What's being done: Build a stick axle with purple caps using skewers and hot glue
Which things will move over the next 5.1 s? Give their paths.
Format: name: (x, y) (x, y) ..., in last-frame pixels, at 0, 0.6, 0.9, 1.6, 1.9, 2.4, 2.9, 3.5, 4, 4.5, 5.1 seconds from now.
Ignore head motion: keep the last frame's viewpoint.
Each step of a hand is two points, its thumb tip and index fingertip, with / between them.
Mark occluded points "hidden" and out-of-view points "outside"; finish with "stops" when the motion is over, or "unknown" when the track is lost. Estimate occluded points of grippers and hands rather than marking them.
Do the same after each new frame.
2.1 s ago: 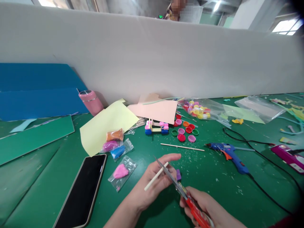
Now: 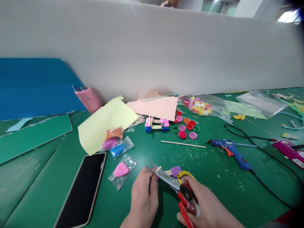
short wooden stick: (156, 172) (160, 173) (161, 173) (161, 165) (158, 170) (158, 171) (159, 171) (157, 170) (157, 171) (159, 172) (160, 173)
left hand: (151, 175)/(157, 181) (154, 178)/(160, 184) (157, 177)/(161, 183) (155, 174)/(155, 167) (155, 175)/(160, 174) (154, 175)/(159, 180) (143, 167)/(156, 167) (154, 174)/(158, 179) (153, 175)/(158, 182) (154, 176)/(159, 183) (156, 176)/(159, 185)
right hand: (179, 214)/(176, 191) (183, 223)/(177, 190) (182, 215)/(178, 195) (183, 211)/(180, 196) (180, 213)/(177, 196) (180, 215)/(178, 196) (185, 216)/(181, 200) (180, 214)/(178, 196) (178, 224)/(175, 188) (179, 224)/(177, 190) (182, 213)/(177, 193)

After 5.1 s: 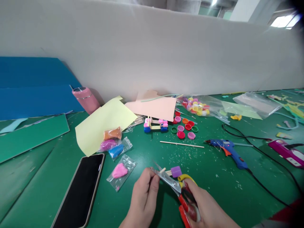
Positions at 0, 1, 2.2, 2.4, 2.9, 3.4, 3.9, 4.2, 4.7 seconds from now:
scissors with red and yellow handles: (182, 193) (184, 193) (182, 189) (182, 188) (177, 188) (186, 190) (190, 192) (189, 193) (179, 186)
short wooden stick: (160, 173) (162, 173) (162, 174) (163, 173) (166, 177) (179, 182) (187, 186) (185, 184) (176, 178)
left hand: (156, 176)/(158, 185) (158, 177)/(159, 186) (155, 177)/(158, 184) (157, 178)/(161, 180) (166, 178)/(167, 182) (177, 182)/(177, 188) (184, 185)/(186, 191) (180, 183)/(185, 190) (172, 180)/(174, 187)
right hand: (181, 213)/(176, 193) (182, 216)/(180, 196) (181, 206)/(179, 190) (180, 205)/(179, 191) (178, 206)/(174, 173) (188, 188)/(185, 184) (190, 189)/(186, 190) (192, 192)/(186, 189) (180, 204)/(182, 173)

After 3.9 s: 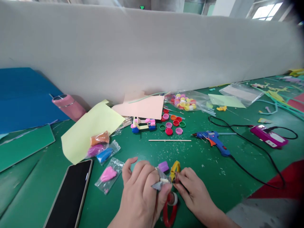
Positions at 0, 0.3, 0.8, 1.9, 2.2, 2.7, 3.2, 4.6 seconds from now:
scissors with red and yellow handles: (171, 186) (170, 187) (165, 181) (170, 184) stops
short wooden stick: (163, 181) (161, 179) (153, 175) (145, 168) (147, 169) (148, 169) (149, 173) (148, 169)
left hand: (161, 180)/(161, 186) (157, 180)/(160, 185) (150, 178)/(151, 184) (140, 171)/(145, 180) (143, 172)/(145, 181) (144, 172)/(146, 181) (143, 175)/(145, 185) (143, 171)/(143, 182)
right hand: (175, 183)/(172, 185) (177, 185)/(173, 183) (166, 198)/(167, 169) (170, 214)/(167, 175) (171, 212)/(167, 178) (173, 203)/(168, 183) (177, 206)/(171, 185) (173, 201)/(172, 189)

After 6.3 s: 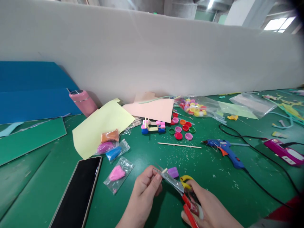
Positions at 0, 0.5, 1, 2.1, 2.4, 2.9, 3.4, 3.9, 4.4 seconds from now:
right hand: (182, 215)/(185, 200) (184, 218)/(185, 202) (182, 215)/(184, 202) (182, 213)/(186, 200) (184, 211)/(185, 197) (183, 211)/(187, 197) (184, 211)/(186, 196) (182, 210)/(186, 198) (186, 215)/(182, 190)

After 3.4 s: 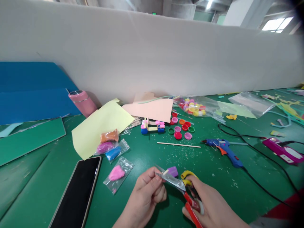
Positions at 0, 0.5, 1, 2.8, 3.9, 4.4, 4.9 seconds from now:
scissors with red and yellow handles: (185, 189) (185, 190) (186, 191) (189, 198) (190, 190) (190, 191) (190, 195)
short wooden stick: (164, 173) (164, 171) (164, 173) (160, 175) (157, 179) (156, 178) (159, 180)
left hand: (159, 174)/(159, 185) (161, 173)/(161, 184) (159, 176)/(161, 184) (158, 179)/(162, 181) (159, 180)/(165, 181) (159, 181)/(165, 184) (161, 183)/(166, 188)
right hand: (183, 210)/(185, 195) (181, 209)/(186, 197) (186, 214)/(181, 189) (184, 204)/(181, 219) (188, 210)/(186, 180) (187, 215)/(187, 192) (187, 219)/(189, 200)

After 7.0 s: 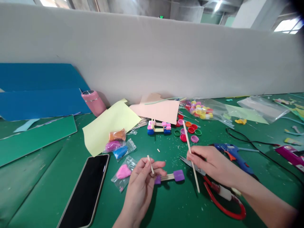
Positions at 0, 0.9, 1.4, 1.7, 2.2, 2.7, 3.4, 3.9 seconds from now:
short wooden stick: (151, 165) (169, 190) (172, 199) (158, 176) (153, 167) (159, 170) (168, 176) (168, 176)
long wooden skewer: (191, 156) (185, 136) (186, 129) (272, 107) (166, 192) (163, 195) (168, 201) (167, 201)
left hand: (152, 161)/(151, 163) (169, 186)/(171, 188) (172, 199)/(175, 200) (157, 171)/(157, 177) (155, 161)/(154, 162) (162, 169)/(163, 173) (171, 179)/(171, 184) (171, 178)/(170, 185)
right hand: (187, 152)/(194, 163) (183, 134)/(178, 138) (180, 131)/(177, 132) (254, 117)/(250, 109) (169, 205)/(158, 202) (177, 178)/(169, 169) (169, 175)/(166, 177) (168, 174)/(166, 176)

